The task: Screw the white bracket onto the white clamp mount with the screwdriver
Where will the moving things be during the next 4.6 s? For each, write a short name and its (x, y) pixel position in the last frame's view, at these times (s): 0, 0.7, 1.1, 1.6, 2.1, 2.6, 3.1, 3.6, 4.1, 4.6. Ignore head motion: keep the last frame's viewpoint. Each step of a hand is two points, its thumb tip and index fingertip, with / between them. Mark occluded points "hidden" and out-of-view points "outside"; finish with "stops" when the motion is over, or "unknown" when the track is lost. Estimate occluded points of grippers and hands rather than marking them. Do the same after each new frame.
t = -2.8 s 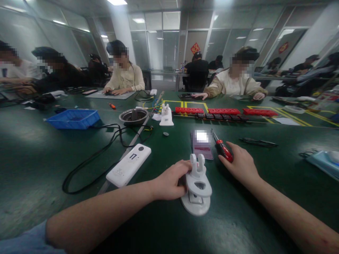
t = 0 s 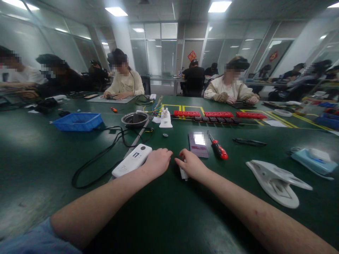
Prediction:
white clamp mount: (275, 182) (272, 181) (258, 185) (196, 182) (194, 177) (194, 176) (195, 176) (195, 179) (195, 177) (194, 180)
white forked bracket: (183, 171) (186, 174) (171, 155) (164, 161) stops
left hand: (168, 158)/(170, 156) (190, 178)/(194, 168) (181, 172)/(188, 169) (194, 201)/(194, 159) (194, 195)/(192, 157) (194, 193)/(192, 160) stops
right hand: (176, 159)/(179, 157) (273, 167)/(268, 163) (257, 173)/(249, 167) (206, 163)/(199, 155) (196, 186)/(195, 182) (197, 186)/(192, 182) (199, 188)/(198, 190) (221, 168)/(225, 174) (158, 151)/(164, 151) (161, 154)/(162, 151)

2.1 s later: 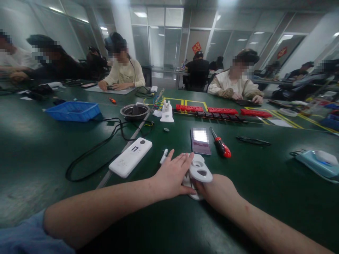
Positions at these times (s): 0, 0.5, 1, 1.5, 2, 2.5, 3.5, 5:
white forked bracket: (164, 156) (164, 156) (164, 156) (164, 156) (164, 156) (164, 156) (164, 156) (199, 150)
left hand: (197, 194)/(195, 155) (197, 193)/(195, 157) (196, 193)/(194, 158) (195, 194)/(195, 157) (195, 194)/(194, 158) (195, 194)/(195, 159) (191, 172)/(194, 159) (192, 176)/(199, 160)
right hand: (198, 185)/(196, 180) (199, 185)/(194, 180) (201, 187)/(200, 189) (225, 167)/(229, 174) (159, 147)/(166, 147) (161, 150)/(163, 146) (216, 164)/(218, 170) (194, 157)/(189, 150)

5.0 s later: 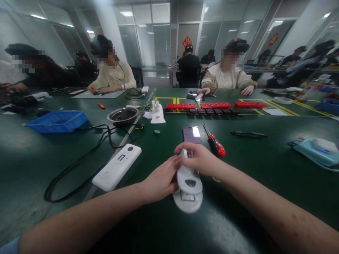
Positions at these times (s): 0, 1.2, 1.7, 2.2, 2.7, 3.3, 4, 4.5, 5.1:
white clamp mount: (188, 188) (189, 190) (188, 188) (189, 190) (186, 176) (184, 180) (181, 177) (181, 178) (179, 174)
white forked bracket: (185, 155) (191, 163) (190, 161) (190, 162) (177, 148) (172, 148) (171, 148) (172, 148) (170, 147)
round metal washer: (216, 179) (216, 179) (216, 179) (216, 181) (208, 152) (178, 167) (179, 166) (179, 166) hidden
left hand: (183, 183)/(188, 164) (180, 186)/(187, 163) (179, 187)/(187, 162) (180, 185)/(187, 163) (179, 168)/(178, 166) (174, 169)/(177, 163) (173, 167)/(177, 166) (173, 167)/(177, 169) (171, 165)/(176, 166)
right hand: (182, 162)/(176, 155) (190, 166)/(187, 157) unknown

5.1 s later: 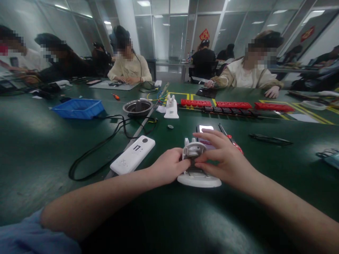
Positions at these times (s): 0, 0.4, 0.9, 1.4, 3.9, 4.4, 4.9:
white clamp mount: (197, 171) (197, 177) (198, 179) (198, 175) (192, 164) (199, 168) (198, 167)
white forked bracket: (190, 142) (189, 143) (190, 143) (189, 143) (177, 148) (181, 147) (181, 146)
red and black screwdriver: (232, 141) (232, 141) (232, 141) (232, 141) outside outside outside
left hand: (189, 161)/(193, 162) (189, 162)/(192, 165) (189, 163)/(190, 165) (189, 164)/(194, 163) (194, 168)/(195, 158) (193, 170)/(196, 162) (191, 169)/(195, 163)
right hand: (199, 161)/(197, 165) (198, 161)/(197, 165) (199, 162)/(197, 166) (197, 159)/(195, 151) outside unknown

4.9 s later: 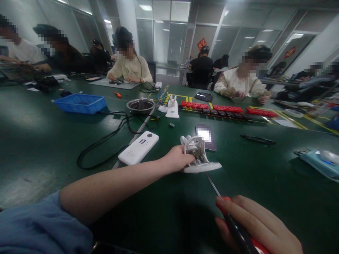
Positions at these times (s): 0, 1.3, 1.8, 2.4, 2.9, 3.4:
white clamp mount: (200, 158) (198, 150) (200, 151) (201, 150) (197, 148) (195, 149)
white forked bracket: (184, 140) (180, 140) (179, 142) (179, 140) (177, 140) (176, 141)
red and black screwdriver: (232, 220) (266, 175) (271, 168) (266, 165) (264, 165) (259, 162)
left hand: (193, 159)/(197, 155) (197, 151)/(196, 144) (199, 153)/(198, 145) (200, 153)/(195, 143) (197, 150)/(194, 143) (196, 149)/(192, 143)
right hand: (225, 223)/(216, 202) (290, 191)/(250, 162) (262, 173)/(275, 159) (283, 171)/(290, 158) (279, 168)/(287, 162) (276, 164)/(281, 150)

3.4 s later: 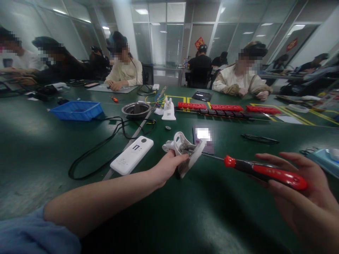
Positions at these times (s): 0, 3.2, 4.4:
white clamp mount: (189, 154) (208, 189) (218, 198)
white forked bracket: (168, 146) (192, 153) (224, 170)
red and black screwdriver: (254, 169) (242, 144) (218, 143)
left hand: (188, 155)/(186, 147) (199, 185)/(205, 165) (187, 160)/(189, 148)
right hand: (273, 173)/(279, 155) (244, 145)/(238, 141) (216, 177)/(219, 166)

